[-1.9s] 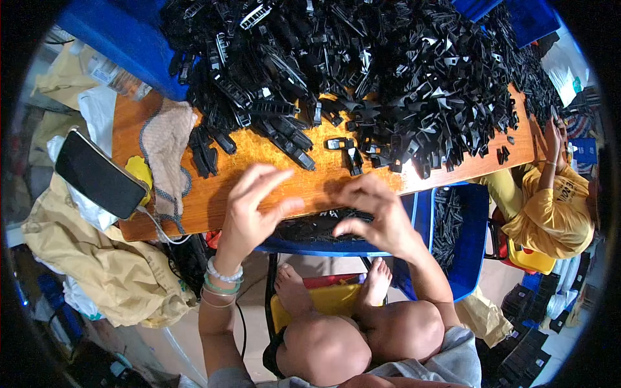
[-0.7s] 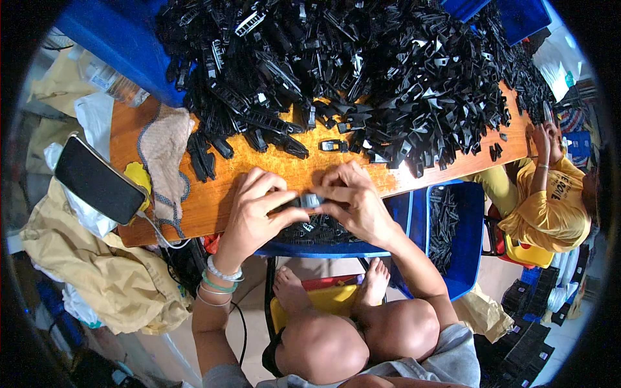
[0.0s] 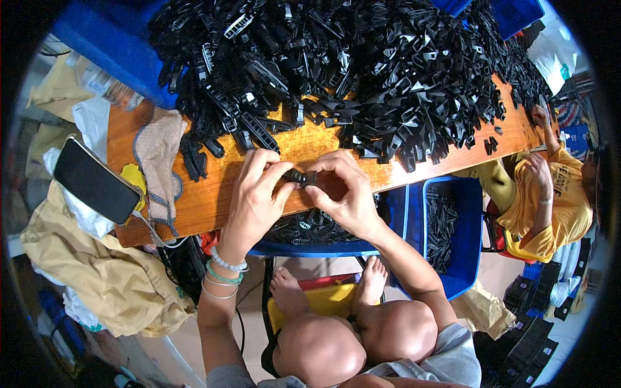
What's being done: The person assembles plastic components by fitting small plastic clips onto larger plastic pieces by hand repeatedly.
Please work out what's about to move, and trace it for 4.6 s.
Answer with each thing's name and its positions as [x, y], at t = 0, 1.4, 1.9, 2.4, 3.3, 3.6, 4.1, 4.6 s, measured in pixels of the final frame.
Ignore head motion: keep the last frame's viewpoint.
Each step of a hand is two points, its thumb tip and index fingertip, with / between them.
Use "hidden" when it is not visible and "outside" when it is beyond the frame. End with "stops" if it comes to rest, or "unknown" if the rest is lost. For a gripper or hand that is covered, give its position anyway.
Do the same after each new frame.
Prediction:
long black plastic piece: [260, 134] [276, 179] [298, 183] [295, 184] [300, 181] [309, 204] hidden hidden
small black plastic clip: hidden hidden [327, 164] [318, 192] [321, 179] [314, 203] hidden hidden
long black plastic piece: hidden [270, 125] [270, 125] [270, 125] [270, 125] [270, 125] [317, 177] [305, 183]
left hand: [293, 185]/[288, 167] [273, 187]/[266, 169] [282, 190]/[281, 176] [282, 193]/[282, 178] [285, 195]/[286, 179] [291, 199]/[292, 182] [306, 178]/[308, 163] [290, 193]/[287, 180]
right hand: [309, 191]/[314, 169] [338, 127]/[339, 116] [323, 173]/[317, 152] [320, 192]/[315, 174] [323, 190]/[324, 175] [321, 213]/[318, 195] [327, 122]/[323, 107] [338, 131]/[324, 120]

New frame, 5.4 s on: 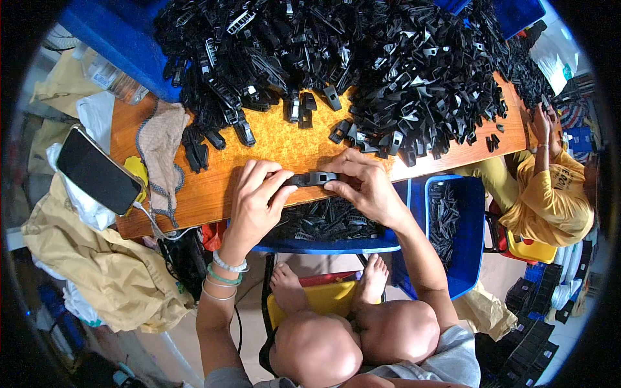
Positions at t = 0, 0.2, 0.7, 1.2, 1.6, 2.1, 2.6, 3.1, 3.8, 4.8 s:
long black plastic piece: [306, 179] [302, 182] [311, 201] hidden hidden hidden hidden hidden hidden hidden
small black plastic clip: [326, 178] [321, 179] [316, 199] hidden hidden hidden hidden hidden hidden hidden
long black plastic piece: [244, 132] [244, 132] [244, 132] [299, 168] [289, 173] hidden hidden hidden hidden hidden
small black plastic clip: [309, 101] [309, 101] [309, 101] [306, 106] [307, 172] hidden hidden hidden hidden hidden
long black plastic piece: hidden hidden hidden hidden [258, 126] [258, 126] [300, 184] [287, 183] [291, 185] [291, 188]
small black plastic clip: [305, 118] [305, 118] [305, 118] [305, 118] [305, 118] [305, 118] [307, 142] [324, 165] [319, 169] [309, 188]
left hand: [291, 187]/[288, 174] [290, 188]/[287, 176] [290, 190]/[288, 173] [295, 179]/[293, 160] [276, 181]/[272, 167] [261, 150]/[258, 129] [293, 193]/[292, 178] [280, 190]/[283, 174] [274, 191]/[272, 172] [276, 193]/[274, 179]
right hand: [327, 186]/[323, 168] [329, 188]/[324, 170] [325, 203]/[317, 184] [315, 117]/[304, 101] [314, 184]/[312, 166] [318, 184]/[319, 170] [304, 152]/[304, 125] [328, 172]/[326, 153] [321, 179]/[311, 159] [319, 204]/[317, 182]

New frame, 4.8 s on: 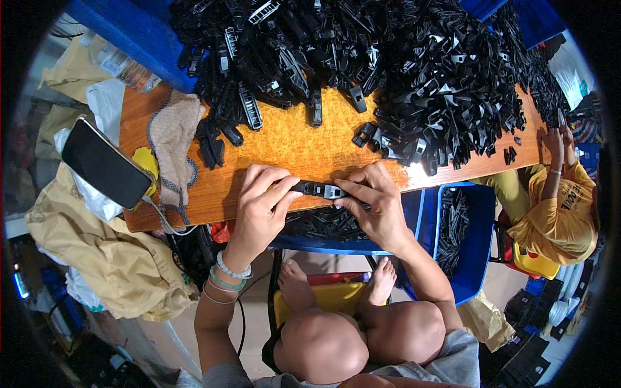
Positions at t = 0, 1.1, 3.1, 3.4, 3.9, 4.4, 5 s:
long black plastic piece: [249, 107] [314, 166] [297, 192] [295, 188] [298, 193] hidden hidden
small black plastic clip: [365, 135] [353, 127] [324, 184] [319, 184] [309, 193] hidden hidden
left hand: [294, 191]/[294, 177] [316, 168]/[301, 165] [285, 196]/[283, 181] [284, 195]/[285, 181] [299, 211]/[293, 182] [297, 211]/[281, 179] [291, 195]/[281, 181]
right hand: [339, 205]/[338, 183] [357, 131]/[361, 123] [317, 193]/[317, 167] [320, 201]/[322, 174] [309, 213]/[308, 187] [355, 209]/[354, 204] [324, 221]/[319, 213]

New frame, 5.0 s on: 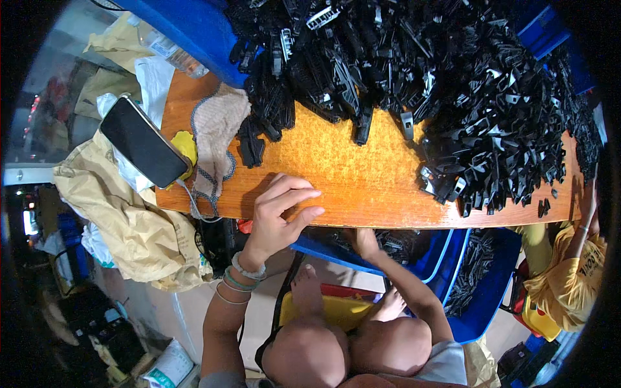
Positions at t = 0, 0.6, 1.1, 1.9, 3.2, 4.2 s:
long black plastic piece: hidden [301, 161] [313, 140] hidden [336, 199] hidden
small black plastic clip: hidden [386, 222] [359, 170] [368, 179] [360, 200] hidden
long black plastic piece: hidden hidden [298, 152] [298, 152] [298, 152] [335, 171]
left hand: [317, 208]/[311, 193] [306, 177]/[297, 156] [318, 163]/[317, 148] [249, 270]/[254, 263] [315, 204]/[322, 191] [317, 182]/[316, 166]
right hand: [347, 235]/[344, 226] [377, 231]/[376, 217] [354, 187]/[356, 162] [370, 186]/[375, 168] [359, 209]/[358, 188] [367, 143]/[379, 131]

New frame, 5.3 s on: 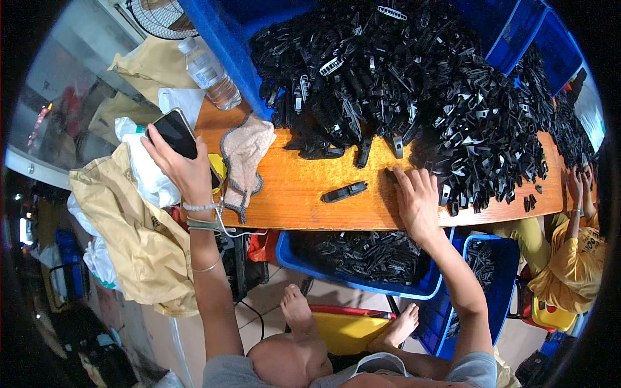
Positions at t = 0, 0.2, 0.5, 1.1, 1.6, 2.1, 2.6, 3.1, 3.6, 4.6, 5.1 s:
long black plastic piece: [344, 192] [344, 192] [344, 192] [349, 196] [359, 200] [359, 209] [360, 209] hidden hidden hidden hidden
small black plastic clip: [391, 175] [388, 166] [384, 185] [379, 179] [387, 179] [375, 206] [372, 213] hidden hidden hidden hidden
long black plastic piece: hidden hidden hidden [334, 168] [334, 168] [334, 168] [334, 168] [334, 168] [359, 196] hidden hidden
long black plastic piece: hidden hidden hidden [321, 154] [321, 154] [321, 154] [321, 154] [321, 154] [321, 154] [321, 154] [331, 163]
left hand: [198, 136]/[152, 122] [272, 153]/[281, 129] [303, 158]/[310, 142] [341, 205]/[336, 196] [352, 212]/[362, 198] [348, 209]/[349, 195] [351, 210]/[352, 196] [343, 197]/[335, 171] [345, 200]/[346, 187] [315, 167]/[312, 152] [317, 171]/[319, 158]
right hand: [399, 185]/[397, 165] [399, 178]/[392, 158] [391, 190]/[386, 174] [388, 191]/[387, 175] [387, 191]/[388, 175] [382, 218]/[380, 200] [379, 225]/[375, 204] [394, 232]/[395, 214] [403, 203]/[405, 185] [400, 222]/[407, 209] [408, 206]/[409, 183]

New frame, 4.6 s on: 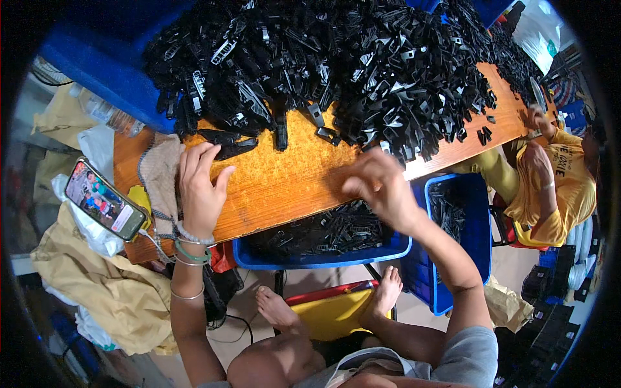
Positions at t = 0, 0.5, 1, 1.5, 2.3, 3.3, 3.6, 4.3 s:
small black plastic clip: hidden [338, 163] [313, 184] [309, 198] hidden hidden hidden hidden
long black plastic piece: [236, 148] [249, 155] [291, 196] [297, 200] hidden hidden hidden hidden
long black plastic piece: hidden hidden [222, 156] [222, 156] [287, 191] hidden hidden hidden
small black plastic clip: hidden hidden [353, 157] [353, 157] [310, 184] hidden hidden hidden
long black plastic piece: [280, 130] [280, 130] [280, 130] [280, 130] [280, 130] [310, 180] [292, 182] hidden
small black plastic clip: [329, 136] [329, 136] [329, 136] [329, 136] [329, 136] [324, 148] [310, 177] hidden
left hand: [233, 165]/[224, 151] [238, 168]/[235, 154] [287, 202]/[284, 189] [292, 206]/[290, 194] [282, 198]/[280, 186] [300, 185]/[300, 167] [284, 190]/[281, 172] [281, 170]/[282, 150]
right hand: [342, 196]/[345, 179] [348, 174]/[341, 150] [317, 193]/[314, 175] [310, 210]/[311, 192] [311, 194]/[307, 177] [323, 155]/[325, 139] [308, 187]/[307, 168] [318, 205]/[315, 187]

